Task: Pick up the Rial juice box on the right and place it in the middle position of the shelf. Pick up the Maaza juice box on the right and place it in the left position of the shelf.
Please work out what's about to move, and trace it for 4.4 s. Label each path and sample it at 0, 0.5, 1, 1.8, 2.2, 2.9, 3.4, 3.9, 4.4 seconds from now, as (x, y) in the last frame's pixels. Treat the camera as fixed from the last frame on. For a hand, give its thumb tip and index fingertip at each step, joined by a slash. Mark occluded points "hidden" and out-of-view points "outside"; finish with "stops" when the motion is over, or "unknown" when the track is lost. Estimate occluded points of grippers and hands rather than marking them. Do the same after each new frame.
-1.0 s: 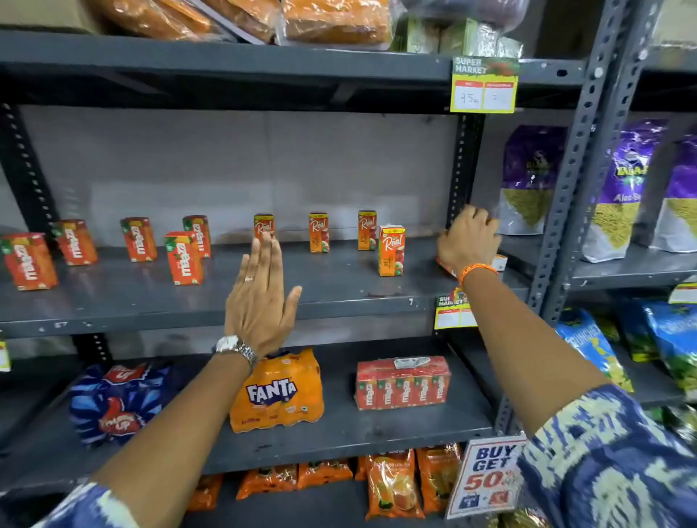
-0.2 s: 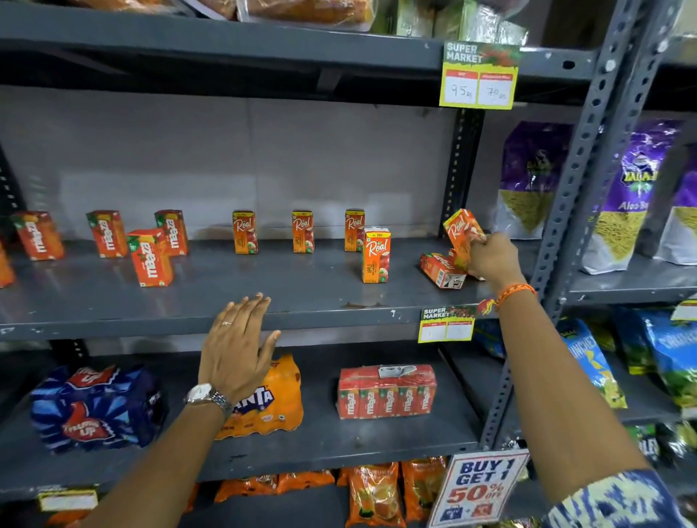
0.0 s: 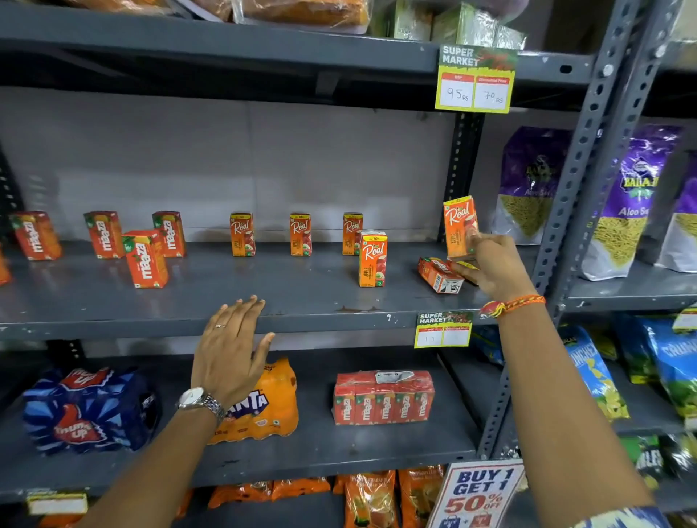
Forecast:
orange Real juice box: (460, 226) (347, 228) (298, 259) stops
red Maaza juice box: (440, 275) (440, 275) (440, 275) (440, 275) (432, 275) (395, 223) (134, 239) (52, 260) (53, 261)
left hand: (269, 333)/(257, 307) (239, 325)/(230, 307) (240, 323)/(231, 304) (275, 327)/(264, 303) (271, 328)/(264, 304) (231, 334)/(223, 302) (59, 335)/(61, 311) outside/(8, 317) outside/(8, 313)
right hand: (468, 232)/(463, 239) (350, 249)/(342, 245) (302, 268)/(308, 263) (439, 258)/(457, 262) (438, 272)/(444, 277) (384, 249)/(388, 235) (133, 268)/(145, 246) (55, 278)/(75, 257) (81, 260)/(80, 243)

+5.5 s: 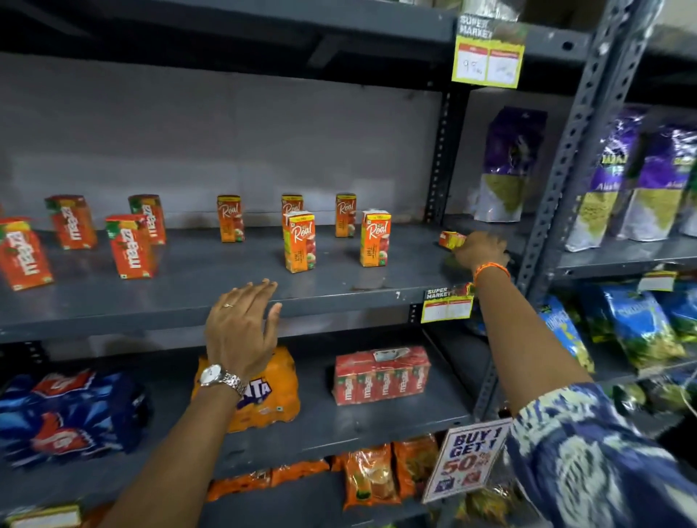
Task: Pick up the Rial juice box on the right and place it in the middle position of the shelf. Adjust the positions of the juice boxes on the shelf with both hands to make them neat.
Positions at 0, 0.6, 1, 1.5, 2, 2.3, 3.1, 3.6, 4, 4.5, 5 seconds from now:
red Maaza juice box: (22, 254) (22, 254) (22, 254) (22, 254) (22, 254) (22, 254) (22, 254) (22, 254) (22, 254) (22, 251) (37, 252)
orange Real juice box: (454, 242) (454, 242) (445, 213) (304, 210) (221, 241) (221, 244) (228, 243) stops
left hand: (273, 303)/(266, 288) (272, 304)/(266, 287) (270, 309)/(264, 286) (165, 316)/(160, 296) (154, 316)/(153, 297) (163, 288)/(158, 283) (235, 266)/(231, 251) (199, 280)/(190, 252) outside (17, 289)/(19, 264) (25, 287)/(30, 261)
right hand: (462, 251)/(482, 241) (452, 234)/(469, 244) (432, 227)/(443, 231) (285, 226)/(302, 224) (205, 258)/(234, 256) (196, 270)/(234, 264) (299, 260)/(311, 239) (299, 257)/(336, 219) (93, 267)/(146, 210) (117, 263)/(138, 236) (117, 266)/(143, 239)

